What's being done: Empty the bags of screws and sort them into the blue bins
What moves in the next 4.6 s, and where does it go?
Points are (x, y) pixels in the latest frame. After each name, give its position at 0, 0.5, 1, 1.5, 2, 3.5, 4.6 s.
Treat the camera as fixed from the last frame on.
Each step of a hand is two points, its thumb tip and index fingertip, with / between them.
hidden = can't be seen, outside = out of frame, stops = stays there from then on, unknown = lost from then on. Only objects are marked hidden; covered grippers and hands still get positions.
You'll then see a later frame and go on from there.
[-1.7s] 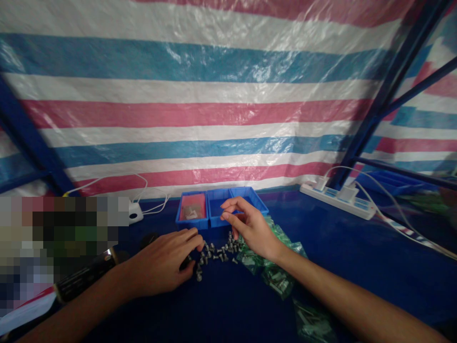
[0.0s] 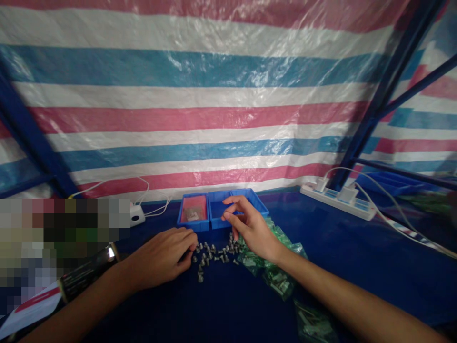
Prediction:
left hand: (189, 253)/(190, 256) (188, 255)/(186, 258) (189, 253)/(187, 256) (186, 246)/(189, 250) (188, 252)/(190, 241) (187, 257)/(199, 249) (184, 254)/(192, 254)
right hand: (225, 214)/(225, 204) (225, 214)/(224, 207) (223, 218)/(227, 202) (221, 223)/(224, 212) (228, 210)/(226, 208) (223, 219)/(224, 209) (219, 225)/(223, 218)

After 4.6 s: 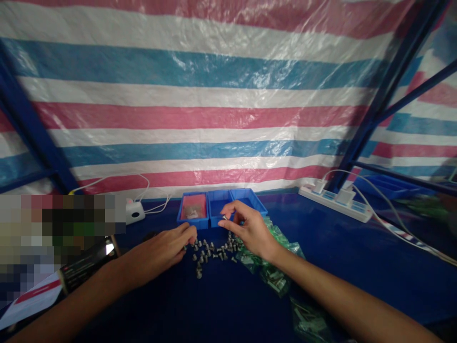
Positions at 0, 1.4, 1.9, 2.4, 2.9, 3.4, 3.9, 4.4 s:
small silver screw: (225, 217) (229, 208) (229, 207) (225, 215) (225, 212) (224, 212) (224, 216) (227, 211)
left hand: (183, 251)/(191, 250) (189, 239)/(192, 240) (188, 239)/(188, 245) (185, 240)/(190, 244) (186, 241)/(195, 245) (200, 246)/(210, 247) (211, 253)/(217, 239) (210, 252)/(216, 243)
right hand: (218, 223)/(222, 216) (226, 207)/(223, 208) (226, 207)/(223, 209) (220, 220)/(224, 213) (223, 214)/(224, 211) (222, 214)/(221, 213) (219, 220)/(223, 216) (224, 212)/(221, 212)

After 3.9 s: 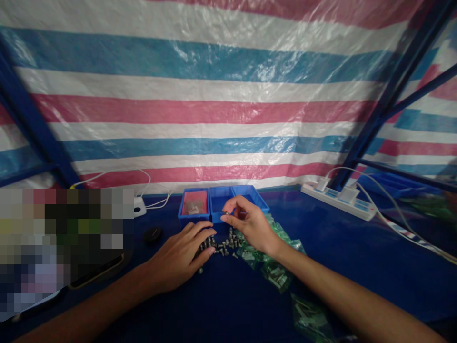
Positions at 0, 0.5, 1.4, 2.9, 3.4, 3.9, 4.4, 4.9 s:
small silver screw: (226, 212) (229, 207) (225, 215) (219, 244) (216, 230) (219, 219) (220, 219) (221, 215)
bunch of loose screws: (207, 245) (208, 245) (208, 245) (203, 253) (202, 247) (202, 250) (203, 252) (205, 256)
left hand: (212, 249)/(218, 235) (212, 248)/(218, 239) (211, 250)/(218, 239) (207, 257)/(213, 255) (212, 247)/(213, 248) (215, 257)/(214, 254) (211, 252)/(217, 253) (216, 256)/(220, 254)
right hand: (221, 216)/(225, 212) (226, 208)/(223, 208) (225, 218)/(222, 216) (224, 248)/(220, 246) (220, 231)/(218, 231) (222, 221)/(223, 220) (221, 222)/(223, 221) (224, 217)/(217, 210)

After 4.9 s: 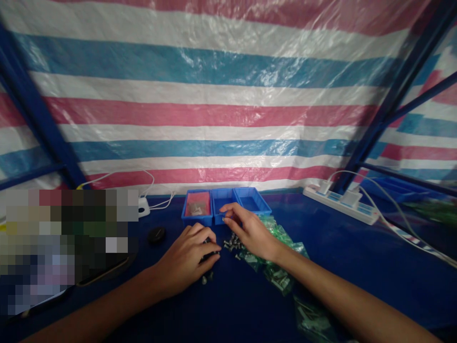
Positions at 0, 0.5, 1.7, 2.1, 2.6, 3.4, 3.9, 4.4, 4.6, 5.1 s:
small silver screw: (224, 216) (223, 217) (224, 215) (224, 215) (224, 215) (226, 216) (226, 216) (227, 211) (231, 209) (230, 208)
left hand: (219, 257)/(223, 255) (219, 261)/(219, 257) (215, 261)/(209, 255) (217, 255)/(212, 255) (217, 262)/(230, 247) (216, 261)/(228, 247) stops
right hand: (227, 219)/(220, 212) (226, 220)/(219, 213) (226, 217)/(222, 215) (226, 217)/(221, 216) (225, 217)/(221, 216) (229, 218)/(223, 216) (227, 219)/(224, 216) (229, 213)/(225, 209) (231, 208)/(226, 202) (231, 210)/(228, 199)

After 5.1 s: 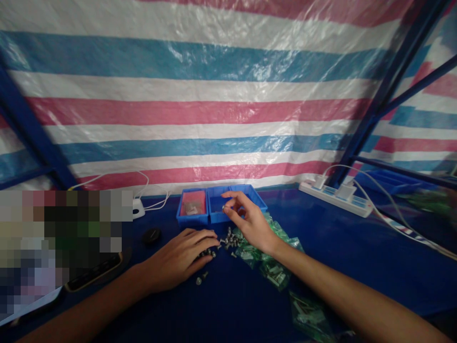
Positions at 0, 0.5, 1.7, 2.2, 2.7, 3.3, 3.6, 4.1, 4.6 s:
left hand: (212, 258)/(222, 247) (212, 258)/(223, 248) (214, 261)/(216, 256) (213, 258)/(213, 258) (212, 258)/(214, 254) (215, 263)/(220, 259) (215, 262)/(218, 262) (211, 256)/(214, 256) (212, 257)/(218, 249)
right hand: (226, 208)/(223, 198) (223, 213)/(224, 208) (229, 203)/(225, 199) (230, 201)/(226, 199) (229, 202)/(226, 198) (223, 211)/(223, 206) (224, 211)/(223, 206) (223, 211)/(220, 206) (228, 203)/(220, 202)

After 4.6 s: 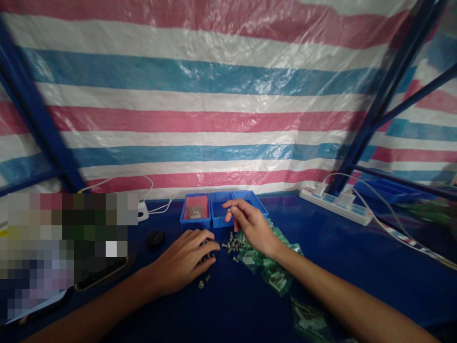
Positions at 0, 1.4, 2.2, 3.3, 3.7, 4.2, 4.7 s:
left hand: (215, 259)/(221, 253) (214, 257)/(221, 253) (215, 259)/(220, 260) (208, 248)/(221, 249) (199, 253)/(219, 249) (201, 252)/(215, 247) (199, 246)/(210, 243)

